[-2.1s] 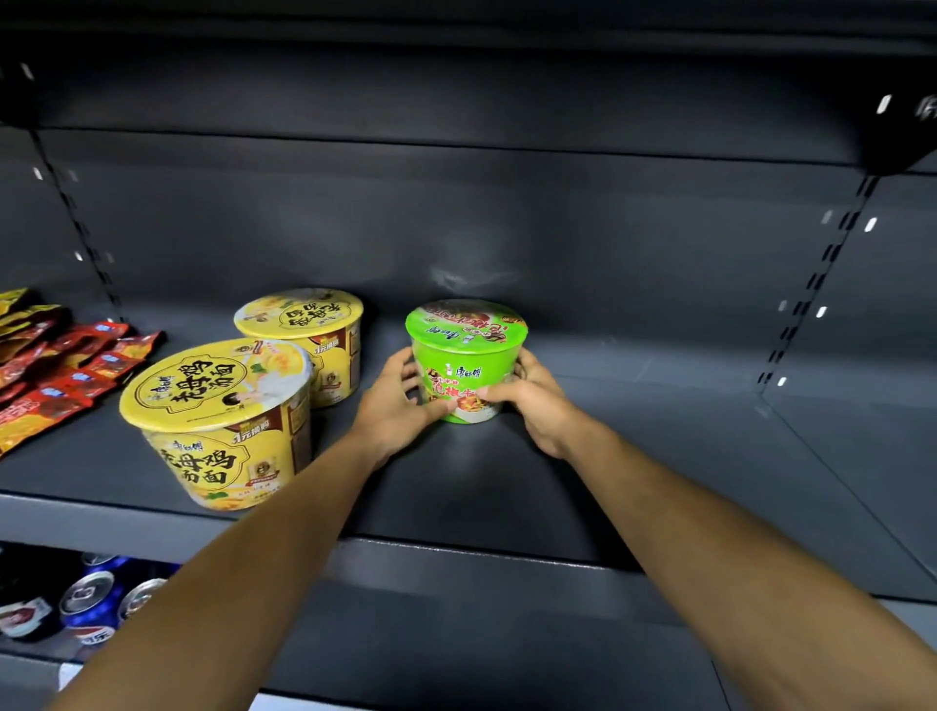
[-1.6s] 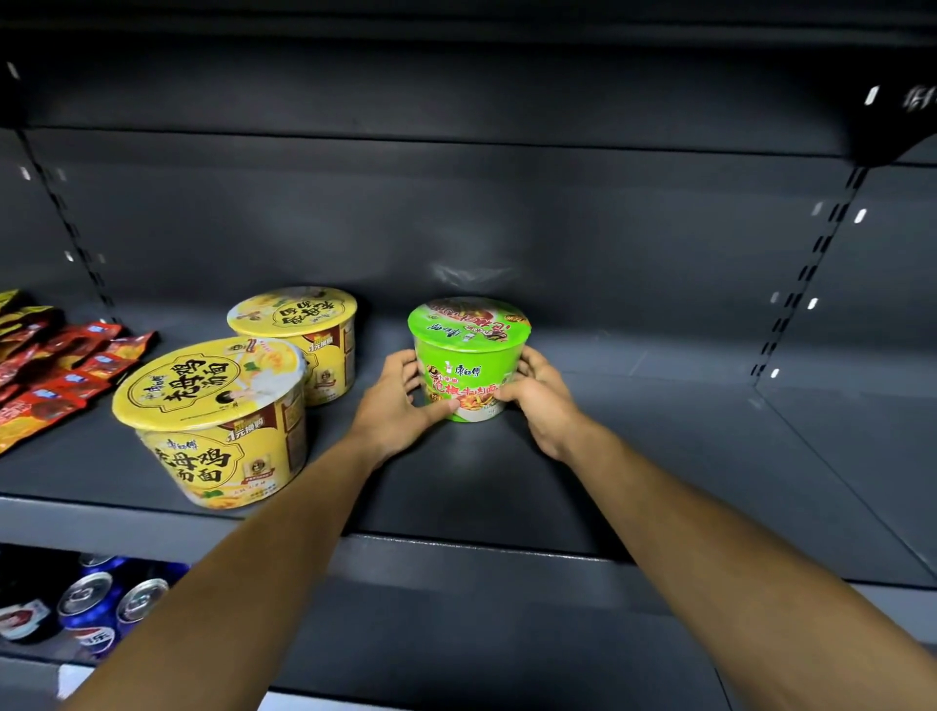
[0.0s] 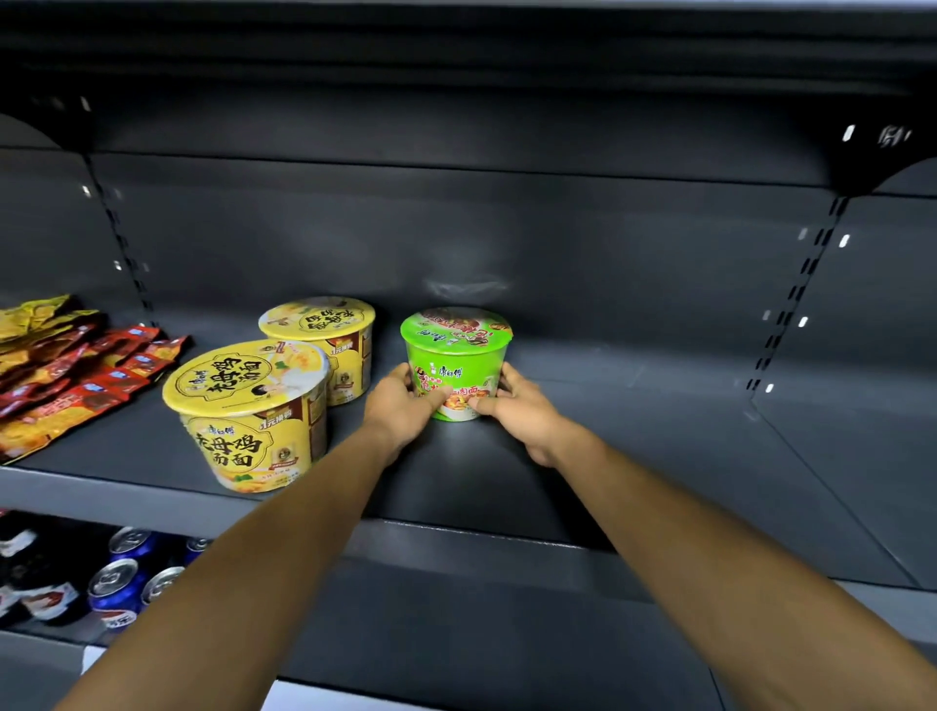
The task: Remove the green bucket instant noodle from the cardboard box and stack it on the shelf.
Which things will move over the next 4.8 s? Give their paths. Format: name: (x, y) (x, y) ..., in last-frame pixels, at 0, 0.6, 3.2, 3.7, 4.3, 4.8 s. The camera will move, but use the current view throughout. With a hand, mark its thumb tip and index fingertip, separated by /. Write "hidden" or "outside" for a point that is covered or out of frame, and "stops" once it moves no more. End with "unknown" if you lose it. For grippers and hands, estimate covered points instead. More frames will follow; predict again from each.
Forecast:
left hand: (452, 392)/(435, 380) (434, 388)/(417, 366) unknown
right hand: (469, 408)/(474, 372) (459, 413)/(466, 368) outside outside outside outside

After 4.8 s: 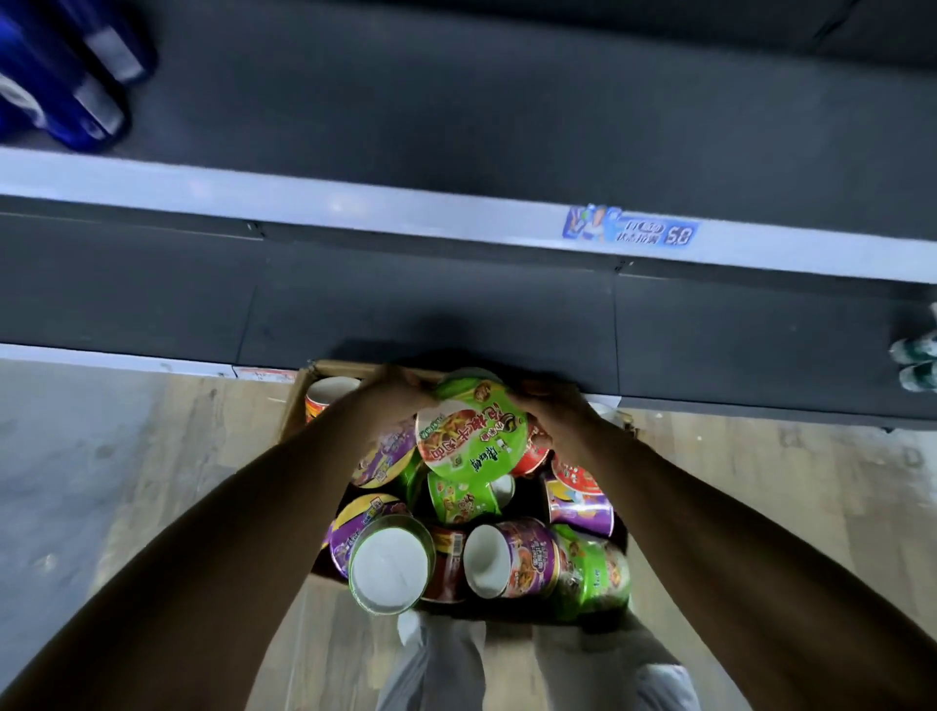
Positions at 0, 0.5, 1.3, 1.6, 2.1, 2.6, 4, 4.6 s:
green instant noodle bucket: (471, 427) (542, 350) hidden hidden hidden hidden hidden hidden
left hand: (438, 404)/(435, 401) (502, 251)/(477, 279) unknown
right hand: (506, 393)/(504, 388) (615, 274)/(598, 284) unknown

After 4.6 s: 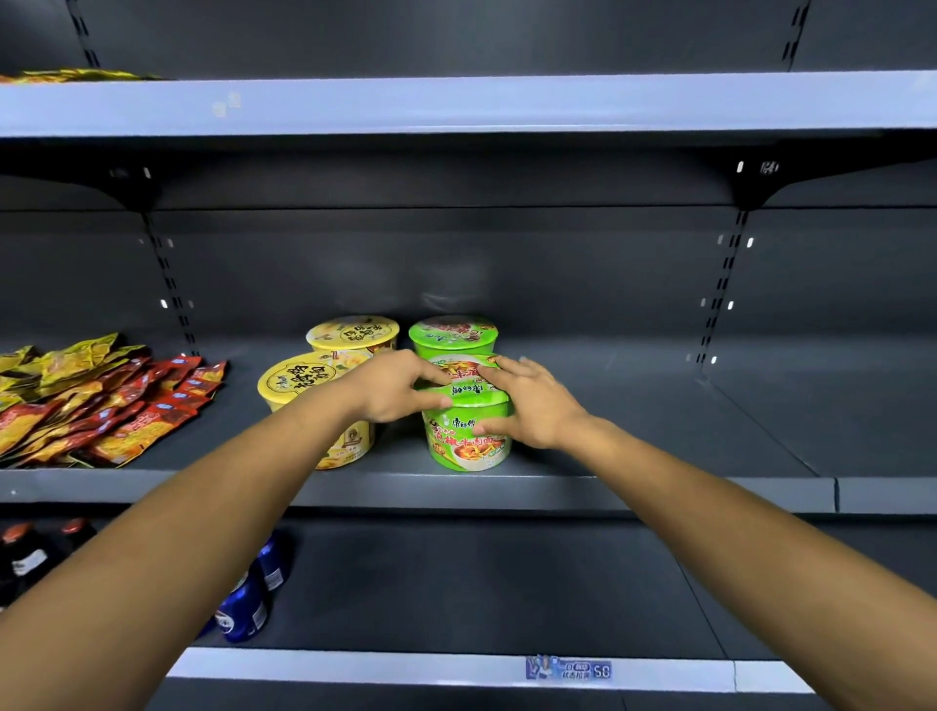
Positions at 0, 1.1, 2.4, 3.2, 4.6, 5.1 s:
green instant noodle bucket: (467, 416) (447, 413) (455, 411) (448, 406) stops
left hand: (450, 402)/(452, 375) (422, 395)/(424, 365) (428, 396)/(430, 360) (463, 639)/(466, 617) outside unknown
right hand: (468, 428)/(479, 359) (440, 425)/(459, 365) (514, 438)/(530, 362) (466, 675)/(468, 634) outside unknown

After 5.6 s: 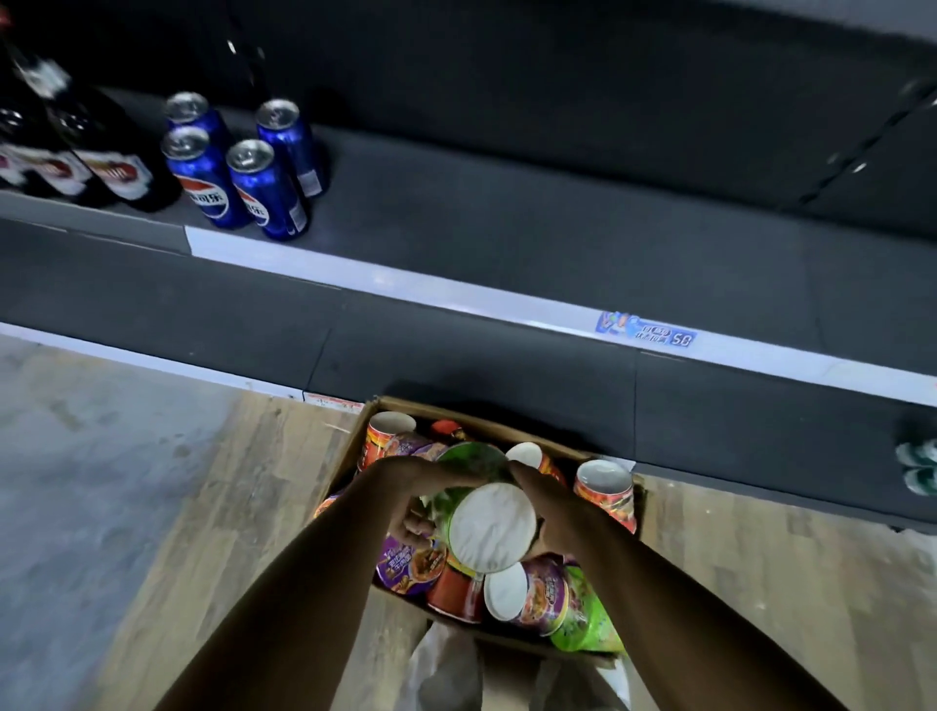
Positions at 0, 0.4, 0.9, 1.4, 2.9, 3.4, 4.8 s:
green instant noodle bucket: (485, 509) (534, 429) (713, 300) hidden hidden outside outside
left hand: (491, 485)/(443, 494) (529, 421)/(500, 417) (557, 259)/(550, 253) (857, 29)/(749, 109) outside outside outside
right hand: (497, 466)/(509, 477) (547, 401)/(539, 421) (705, 296)/(673, 270) outside/(777, 136) outside outside outside

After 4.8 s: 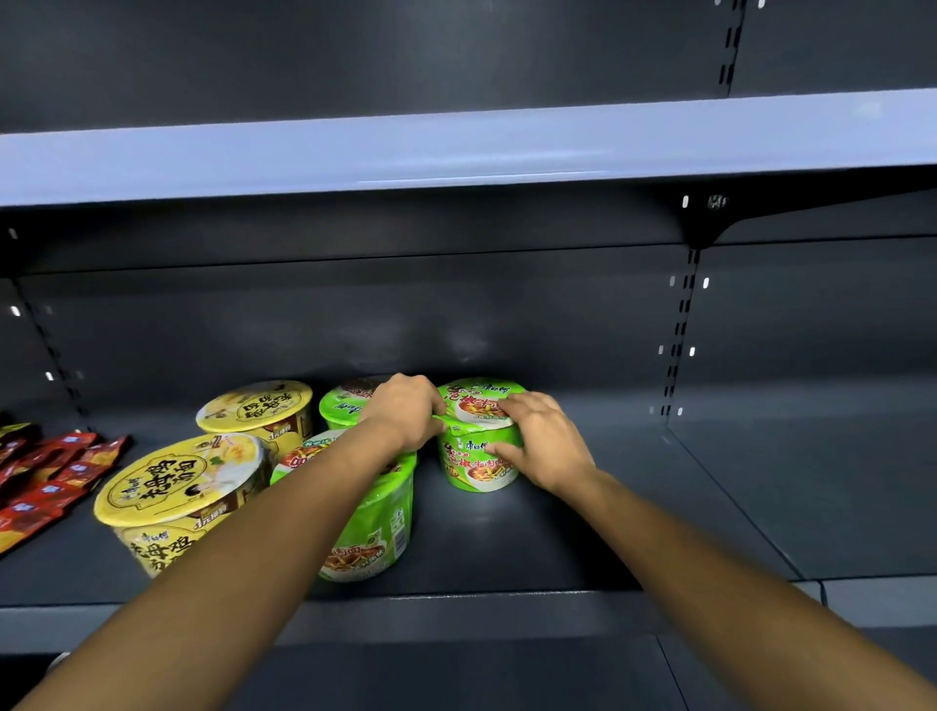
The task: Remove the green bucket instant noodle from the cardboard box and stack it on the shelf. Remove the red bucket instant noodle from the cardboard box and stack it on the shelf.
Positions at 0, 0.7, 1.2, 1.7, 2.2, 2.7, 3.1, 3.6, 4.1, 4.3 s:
left hand: (446, 423)/(439, 414) (433, 418)/(440, 395) (431, 420)/(439, 397) (433, 421)/(439, 380) (474, 448)/(478, 425) (539, 626)/(556, 620) outside outside outside outside
right hand: (485, 442)/(499, 391) (477, 434)/(494, 389) (530, 438)/(499, 383) (535, 452)/(509, 391) (542, 474)/(529, 434) (572, 632)/(553, 632) outside outside outside outside

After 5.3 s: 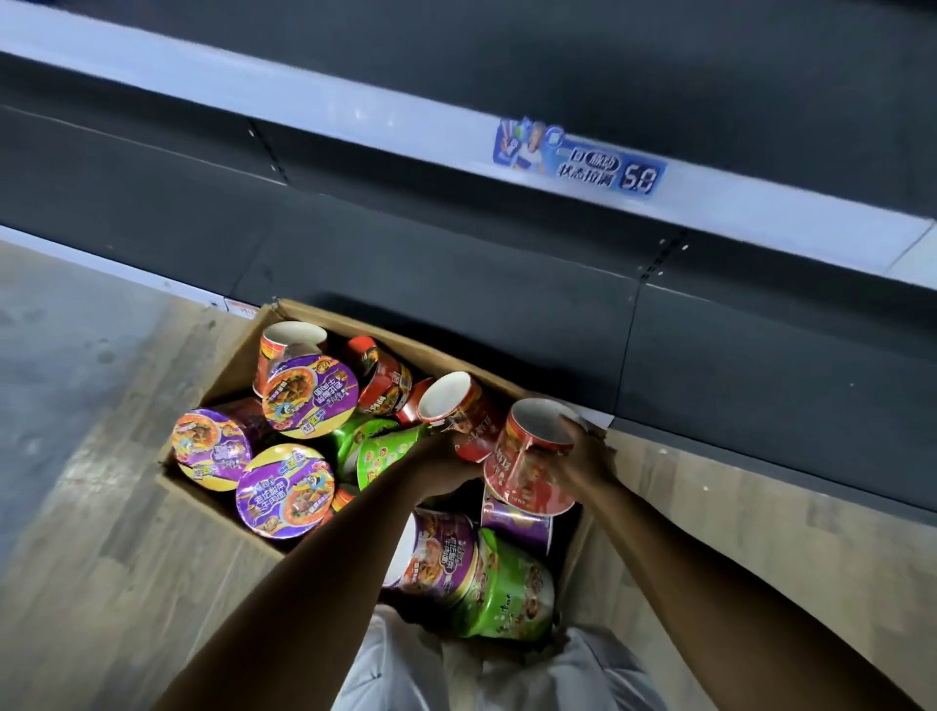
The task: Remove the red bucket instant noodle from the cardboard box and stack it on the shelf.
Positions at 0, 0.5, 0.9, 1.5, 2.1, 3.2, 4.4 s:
right hand: (521, 453)/(557, 414) (624, 417)/(614, 371) unknown

